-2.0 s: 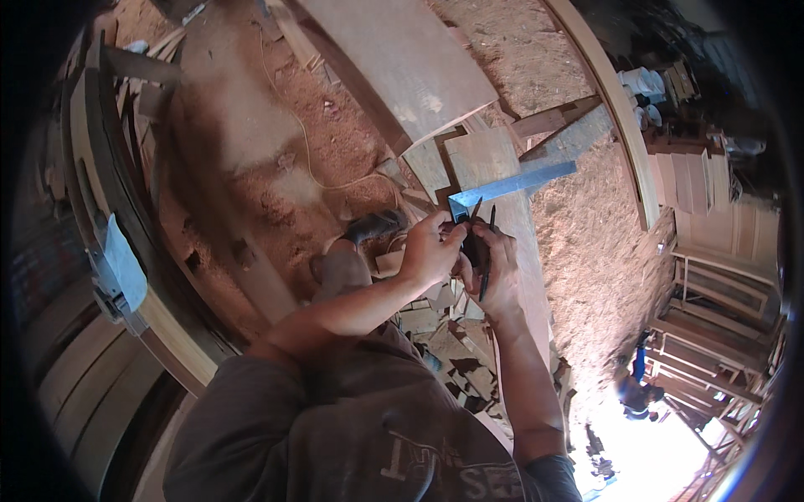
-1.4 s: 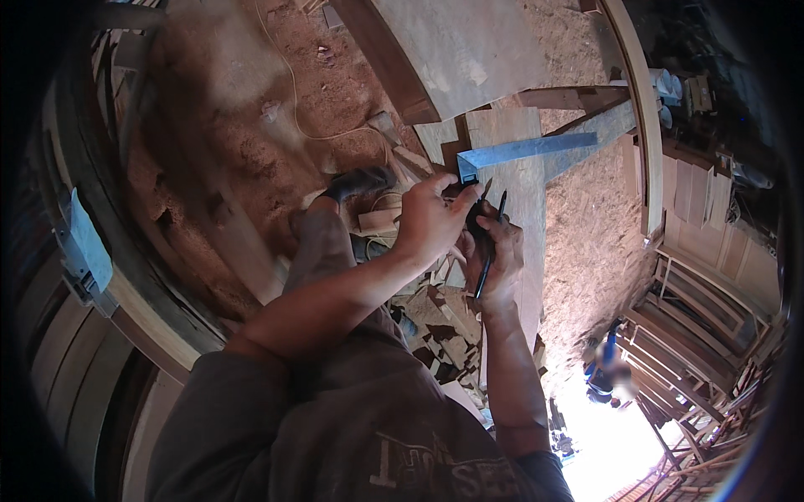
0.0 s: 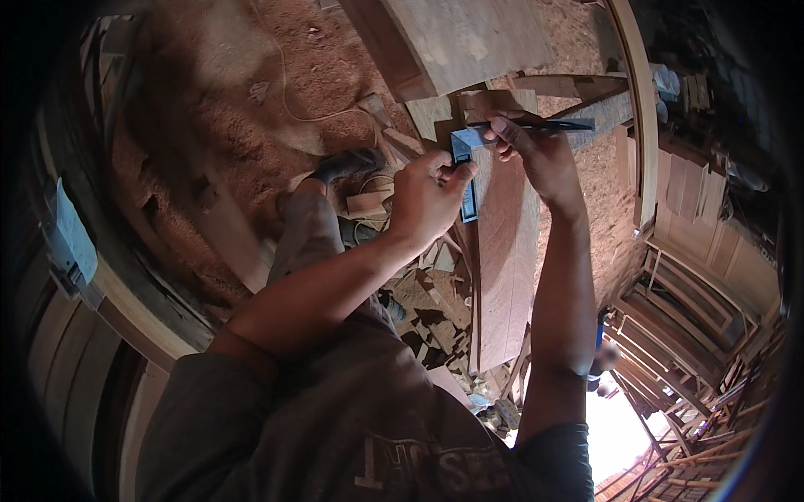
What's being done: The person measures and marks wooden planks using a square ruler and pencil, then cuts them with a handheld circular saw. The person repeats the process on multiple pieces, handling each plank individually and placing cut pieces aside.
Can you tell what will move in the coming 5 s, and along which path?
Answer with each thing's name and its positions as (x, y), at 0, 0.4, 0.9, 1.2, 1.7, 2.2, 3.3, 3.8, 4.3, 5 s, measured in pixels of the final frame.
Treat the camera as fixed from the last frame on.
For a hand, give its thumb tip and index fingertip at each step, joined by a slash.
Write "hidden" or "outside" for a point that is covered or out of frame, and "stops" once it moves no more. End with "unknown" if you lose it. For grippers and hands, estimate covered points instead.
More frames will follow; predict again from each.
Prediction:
metal try square with black handle: (484, 137) (479, 138) (485, 132) (503, 174) (610, 263) (594, 242) (483, 158) stops
black marking pencil: (534, 124) (531, 120) (580, 126) (531, 276) (486, 360) hidden (491, 236) (485, 239) (469, 242) (515, 203)
reddish-brown wooden plank: (505, 232) (505, 232) (505, 232) (496, 219) (511, 337) (456, 420) hidden hidden hidden hidden
reddish-brown wooden plank: hidden hidden hidden hidden (506, 302) (506, 302) (501, 218) (495, 223) (495, 228) (491, 238)
left hand: (473, 168)/(460, 175) (470, 167)/(458, 177) (462, 163)/(448, 174) (459, 196)/(447, 203) (561, 269)/(555, 252) (543, 249)/(539, 228) (440, 184)/(440, 191) (448, 186)/(444, 185) (454, 186)/(450, 188) (457, 188)/(446, 192)
right hand: (500, 120)/(492, 122) (491, 121)/(484, 119) (563, 108)/(563, 107) (491, 273)/(550, 249) (471, 352)/(508, 360) (471, 414)/(458, 412) (466, 209)/(499, 187) (445, 229)/(478, 205) (442, 233)/(454, 218) (512, 193)/(503, 166)

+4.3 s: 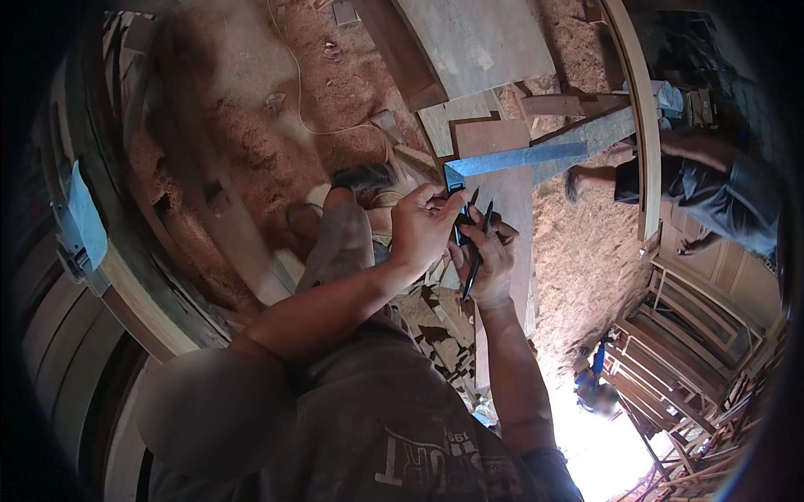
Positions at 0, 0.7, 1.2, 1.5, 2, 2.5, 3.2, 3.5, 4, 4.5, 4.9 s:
metal try square with black handle: (495, 162) (493, 163) (471, 169) (472, 168) (490, 162) (526, 233) (518, 312) (512, 325) (516, 335) stops
black marking pencil: (477, 251) (523, 212) (532, 160) (524, 149) (580, 146) (571, 307) (486, 363) (452, 367) (385, 349) (387, 344) (413, 375)
reddish-brown wooden plank: (502, 238) (499, 248) (499, 248) (499, 248) (499, 248) (499, 248) (491, 259) (509, 276) stops
left hand: (464, 196)/(461, 197) (467, 198)/(457, 201) (468, 196)/(460, 200) (468, 197)/(457, 203) (465, 192)/(452, 198) (493, 262)/(486, 252) (465, 316)/(490, 333) (462, 321)/(473, 342) (471, 330)/(478, 344) stops
right hand: (451, 242)/(463, 227) (520, 200)/(511, 176) (491, 155)/(487, 152) (482, 154)/(480, 147) (550, 145)/(547, 145) (575, 274)/(573, 260) (494, 359)/(497, 352) (465, 363)/(469, 360) (404, 346)/(401, 337) (406, 340)/(408, 331) (434, 372)/(439, 361)

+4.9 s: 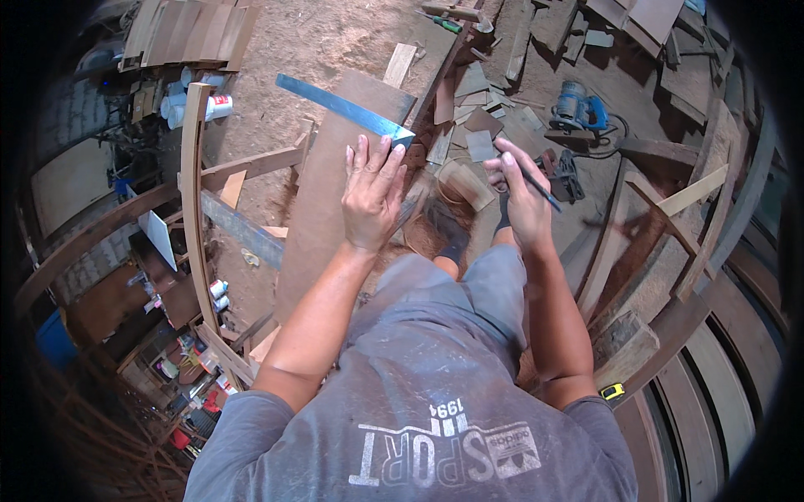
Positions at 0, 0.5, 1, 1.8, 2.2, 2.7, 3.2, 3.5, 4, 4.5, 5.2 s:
metal try square with black handle: (358, 115) (342, 107) (335, 98) (530, 110) (481, 130) (615, 48) hidden hidden hidden hidden (659, 308)
black marking pencil: (531, 181) (409, 83) (388, 88) (559, 186) (467, 182) (589, 80) hidden (742, 121) (599, 484) outside (605, 355)
reddish-brown wooden plank: (327, 191) (327, 191) (327, 191) (344, 187) (427, 65) (552, 41) outside stops
left hand: (402, 171)/(403, 146) (403, 170)/(406, 146) (415, 172)/(415, 142) (362, 241)/(313, 198) (456, 119)/(382, 49) (504, 56)/(475, 30) (456, 116)/(454, 95) (495, 25)/outside (443, 216)/(403, 165) (384, 345)/(336, 351) (430, 223)/(430, 205)
right hand: (507, 156)/(496, 144) (373, 83)/(370, 88) (366, 97)/(368, 98) (536, 160)/(526, 176) (428, 204)/(454, 172) (582, 59)/(588, 66) unknown

